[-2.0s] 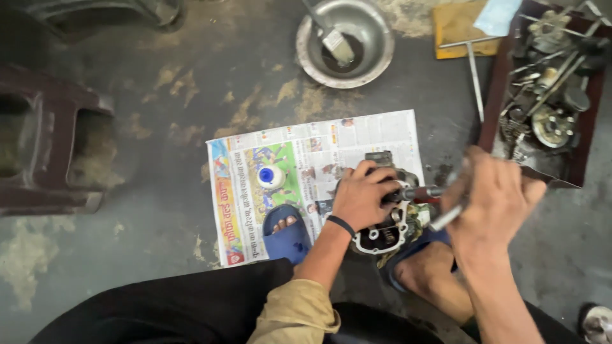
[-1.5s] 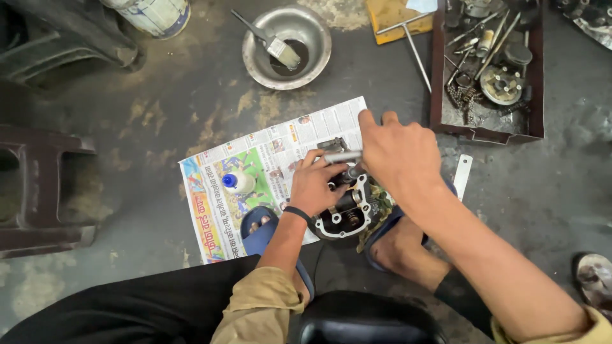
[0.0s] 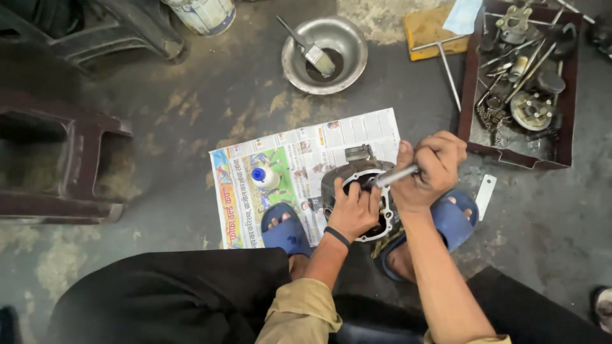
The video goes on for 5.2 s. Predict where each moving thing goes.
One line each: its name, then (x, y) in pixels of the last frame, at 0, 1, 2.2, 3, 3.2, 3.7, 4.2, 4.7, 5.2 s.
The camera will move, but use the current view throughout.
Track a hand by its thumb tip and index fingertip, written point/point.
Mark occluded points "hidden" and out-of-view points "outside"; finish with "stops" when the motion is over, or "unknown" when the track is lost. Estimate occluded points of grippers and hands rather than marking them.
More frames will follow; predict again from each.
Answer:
steel T-handle socket wrench: (396, 176) (390, 155) (406, 157) (385, 175) (382, 153) (403, 162) (414, 167) stops
left hand: (372, 198)/(372, 184) (358, 201)/(364, 184) (367, 192)/(363, 171) (368, 188)/(361, 174) (367, 189)/(361, 175) (366, 191)/(360, 171) stops
right hand: (400, 140)/(413, 160) (393, 132)/(394, 126) (404, 120)/(383, 136) (397, 139)/(400, 131) (408, 139)/(416, 111) (499, 142)/(488, 141) (371, 190)/(371, 179) (377, 184)/(385, 180) (370, 184)/(379, 180)

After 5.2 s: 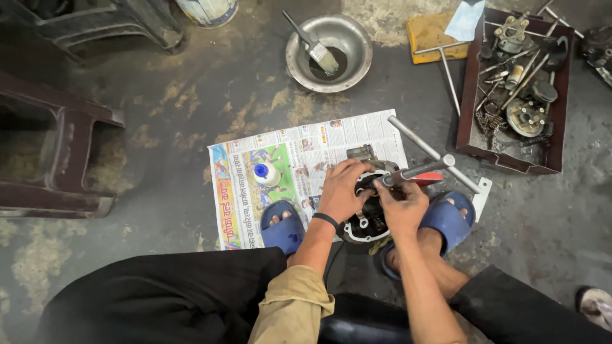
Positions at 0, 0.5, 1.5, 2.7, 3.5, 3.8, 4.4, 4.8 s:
steel T-handle socket wrench: (427, 167) (427, 167) (426, 157) (419, 155) (417, 156) (419, 155) (427, 160) (428, 161)
left hand: (371, 194)/(371, 171) (372, 194)/(370, 171) (365, 199)/(378, 181) (370, 198)/(372, 180) (359, 201)/(375, 182) (362, 195)/(374, 181) (369, 199)/(370, 179) (377, 199)/(375, 179)
right hand: (376, 185)/(385, 182) (385, 198)/(393, 188) (423, 174)/(418, 125) (401, 155)/(400, 142) (405, 155)/(400, 141) (402, 148)/(404, 150) (416, 143)/(405, 146) (417, 143)/(407, 145)

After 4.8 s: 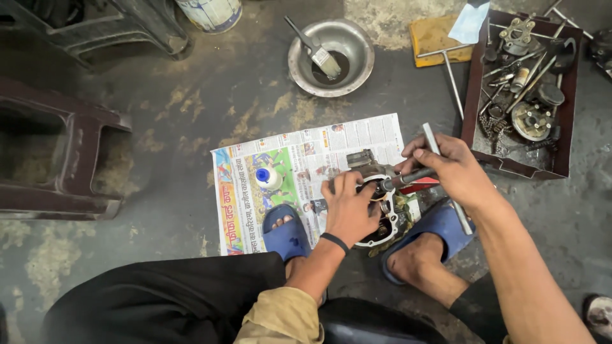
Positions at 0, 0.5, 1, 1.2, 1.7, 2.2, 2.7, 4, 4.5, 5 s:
steel T-handle socket wrench: (428, 171) (426, 172) (418, 176) (416, 176) (420, 177) (423, 182) (414, 178) (403, 161) (405, 169) (404, 171)
left hand: (378, 207)/(376, 187) (407, 212)/(387, 190) (417, 218)/(368, 194) (409, 208)/(373, 194) (400, 199)/(399, 192) (400, 203)/(396, 198) (356, 202)/(363, 169) (364, 195)/(365, 177) (369, 200)/(367, 180) (365, 199)/(367, 182)
right hand: (417, 153)/(408, 154) (418, 156)/(409, 156) (418, 158)/(407, 158) (417, 157)/(408, 158) (427, 149)/(429, 142) (434, 150)/(439, 146) (419, 155)/(424, 141) (388, 180)/(372, 161) (393, 162)/(406, 167) (394, 155)/(399, 173)

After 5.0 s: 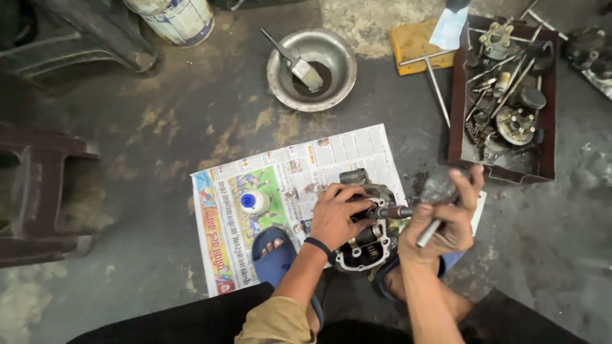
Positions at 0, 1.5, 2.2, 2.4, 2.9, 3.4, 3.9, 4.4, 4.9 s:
steel T-handle socket wrench: (421, 212) (404, 217) (425, 207) (423, 205) (426, 203) (426, 202) (416, 206) (426, 194) (435, 205)
right hand: (409, 195)/(414, 212) (418, 188)/(421, 173) (491, 198)/(443, 200) (401, 204)/(415, 178) (410, 206)/(419, 191) (404, 209)/(406, 191) (434, 192)/(441, 192) (412, 206)/(399, 212) (445, 222)/(441, 175)

